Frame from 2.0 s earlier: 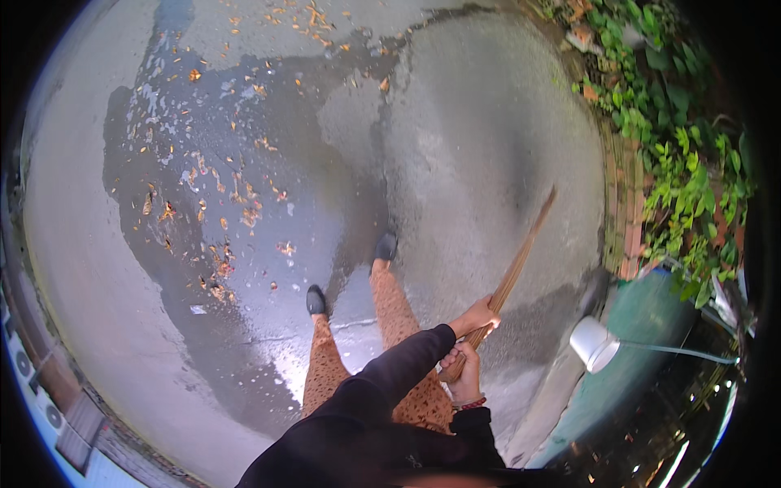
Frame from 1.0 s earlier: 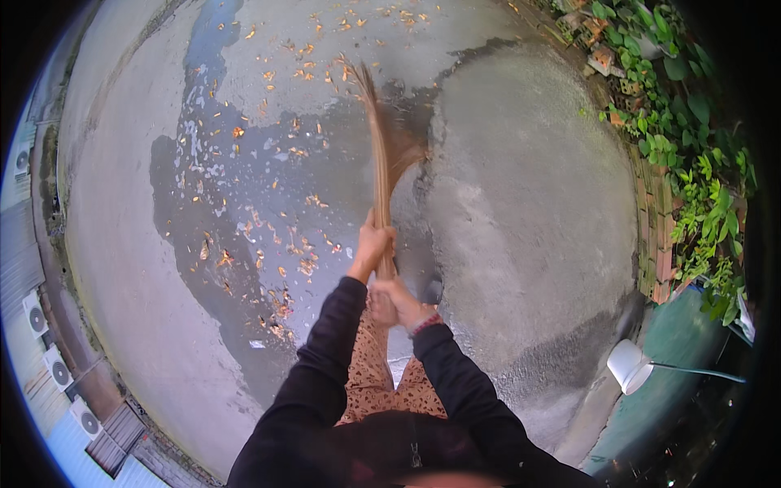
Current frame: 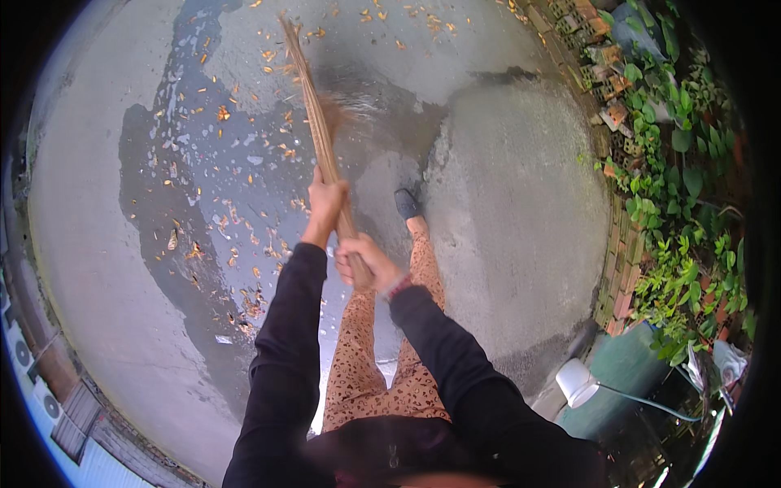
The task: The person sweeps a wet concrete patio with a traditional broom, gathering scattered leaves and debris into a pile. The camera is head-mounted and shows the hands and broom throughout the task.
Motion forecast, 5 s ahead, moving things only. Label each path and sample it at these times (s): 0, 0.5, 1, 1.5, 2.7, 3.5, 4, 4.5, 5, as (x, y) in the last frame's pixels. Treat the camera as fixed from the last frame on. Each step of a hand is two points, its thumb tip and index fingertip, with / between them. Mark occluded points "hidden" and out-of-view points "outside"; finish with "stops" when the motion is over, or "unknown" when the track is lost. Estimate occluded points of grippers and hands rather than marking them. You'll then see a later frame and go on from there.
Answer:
straw broom: (322, 140) (512, 155) (267, 181) (358, 338) (288, 280) (388, 424) (273, 375) (338, 418) (224, 283)
left hand: (343, 188)/(326, 168) (509, 203)/(504, 181) (363, 198)/(329, 209) (394, 309)/(398, 309) (336, 261)/(322, 266) (394, 409)/(396, 408) (321, 384)/(304, 372) (344, 407)/(346, 405) (257, 286)/(251, 285)
right hand: (339, 246)/(345, 253) (474, 223)/(473, 231) (410, 255)/(408, 251) (409, 330)/(415, 328) (358, 304)/(362, 305) (344, 365)/(343, 362) (354, 343)/(339, 333) (359, 277)/(333, 244) (237, 285)/(258, 280)

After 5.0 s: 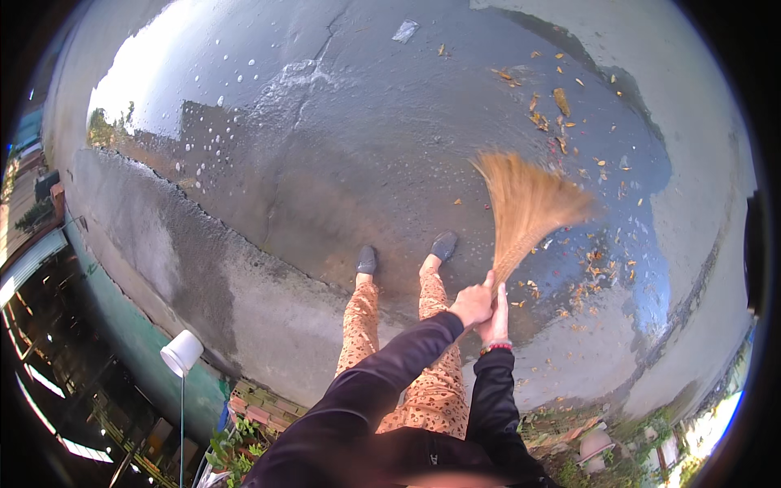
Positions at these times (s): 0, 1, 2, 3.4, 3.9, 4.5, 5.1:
straw broom: (514, 238) (516, 262) (528, 169) (471, 10) outside (555, 82) (495, 64)
left hand: (486, 308)/(487, 268) (463, 318)/(459, 303) (500, 238)/(485, 218) (415, 58)/(417, 54) outside/(286, 4) (514, 111)/(518, 101) (496, 131)/(476, 134)
right hand: (504, 284)/(484, 280) (486, 270)/(486, 274) (507, 195)/(505, 195) (432, 101)/(415, 105) (495, 177)/(490, 173) (506, 136)/(474, 136) (478, 97)/(474, 101)

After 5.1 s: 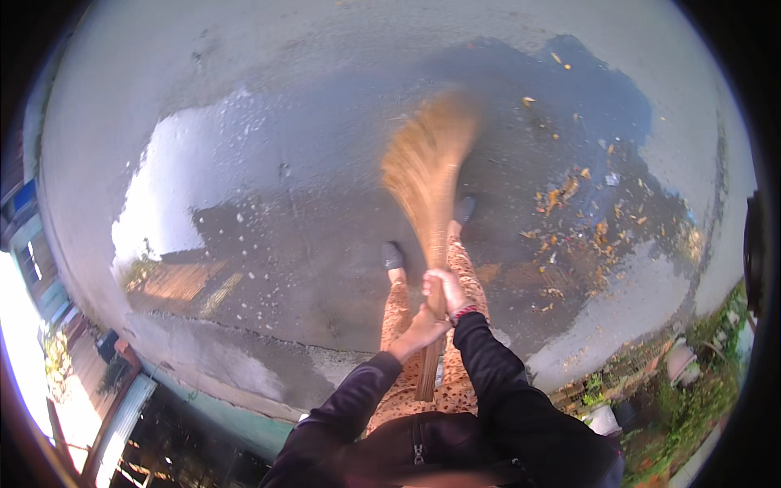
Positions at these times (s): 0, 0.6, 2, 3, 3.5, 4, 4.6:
straw broom: (431, 220) (306, 128) outside outside hidden (662, 37) hidden
left hand: (446, 323)/(436, 315) (330, 206)/(315, 190) outside outside outside (648, 28)/(638, 30) unknown
right hand: (429, 269)/(428, 272) (377, 175)/(374, 160) (544, 142)/(536, 136) (572, 125)/(564, 125) (604, 212)/(595, 217) (619, 110)/(611, 110) (635, 27)/(627, 27)

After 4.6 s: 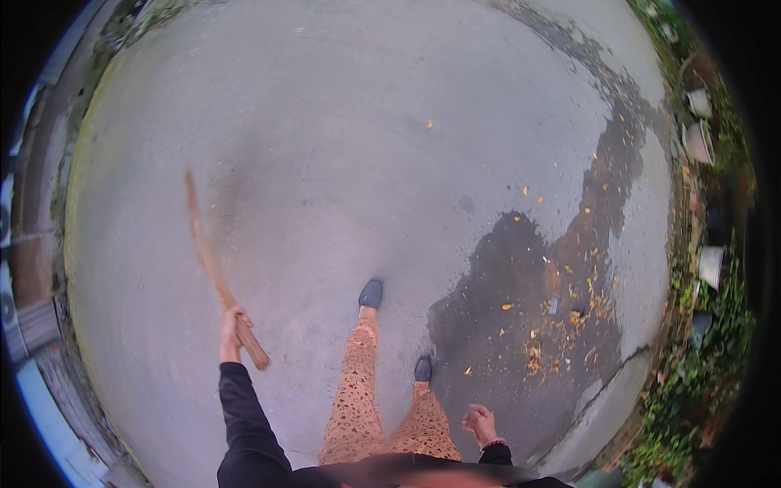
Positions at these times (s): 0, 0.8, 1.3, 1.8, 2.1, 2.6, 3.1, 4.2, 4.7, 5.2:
straw broom: (216, 274) (532, 250) (460, 261) (570, 304) (559, 198) (613, 298) (530, 342) (498, 341) (391, 369) (476, 362)
left hand: (241, 308)/(239, 307) (501, 290)/(504, 274) (439, 297)/(435, 298) (549, 336)/(540, 324) (525, 212)/(522, 214) (591, 299)/(586, 296) (523, 324)/(517, 318) (495, 306)/(491, 300) (379, 346)/(378, 337) (458, 327)/(458, 324)
right hand: (472, 411)/(468, 407) (489, 364)/(467, 352) (467, 346)/(462, 351) (535, 368)/(528, 363) (544, 258)/(537, 260) (601, 283)/(597, 284) (551, 286)/(552, 281) (536, 280)/(529, 276) (417, 305)/(402, 300) (465, 314)/(454, 306)

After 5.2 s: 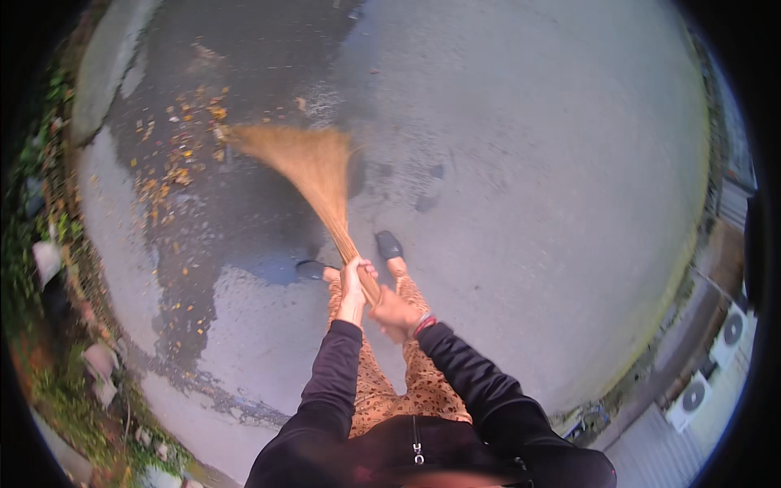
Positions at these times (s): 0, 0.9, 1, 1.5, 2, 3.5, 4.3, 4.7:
straw broom: (328, 201) (259, 191) (215, 212) (222, 205) (154, 276) (180, 77) (102, 144) outside
left hand: (363, 258)/(361, 255) (275, 242)/(274, 230) (232, 252)/(230, 241) (254, 258)/(255, 240) (179, 295)/(183, 298) (202, 84)/(209, 86) (132, 131)/(135, 135) (142, 144)/(153, 141)
right hand: (371, 308)/(377, 297) (268, 286)/(278, 278) (232, 296)/(240, 291) (246, 323)/(254, 314) (187, 336)/(191, 338) (180, 131)/(197, 126) (118, 144)/(130, 145) (199, 5)/(204, 4)

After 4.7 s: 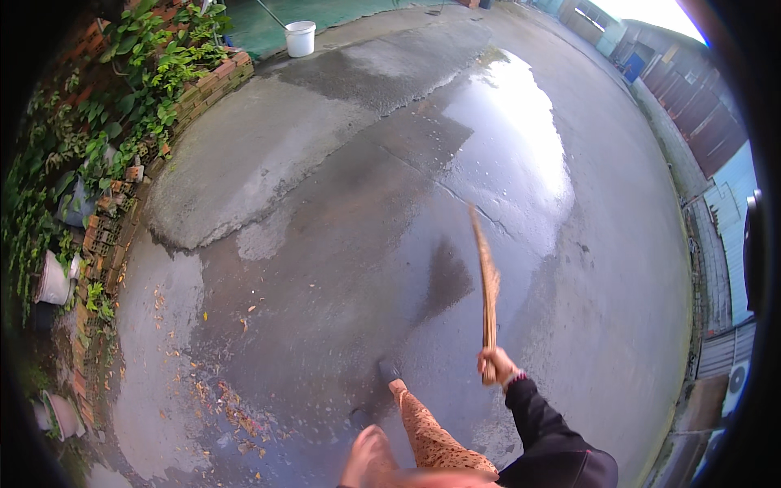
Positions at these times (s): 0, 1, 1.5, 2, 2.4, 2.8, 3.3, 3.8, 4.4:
straw broom: (489, 299) (381, 275) (390, 249) (272, 326) (378, 207) (276, 269) (219, 324) (203, 400) (196, 234)
left hand: (375, 441)/(373, 433) (365, 446)/(363, 444) outside (345, 436)/(331, 435) (317, 420)/(307, 412) (286, 436)/(289, 437) (254, 328)/(258, 333) (231, 408)/(234, 410) (219, 244)/(223, 247)
right hand: (481, 354)/(482, 352) (424, 348)/(421, 340) (380, 311)/(388, 305) (331, 354)/(330, 355) (375, 260)/(377, 258) (287, 337)/(296, 329) (257, 365)/(263, 367) (239, 441)/(244, 439) (204, 280)/(208, 285)

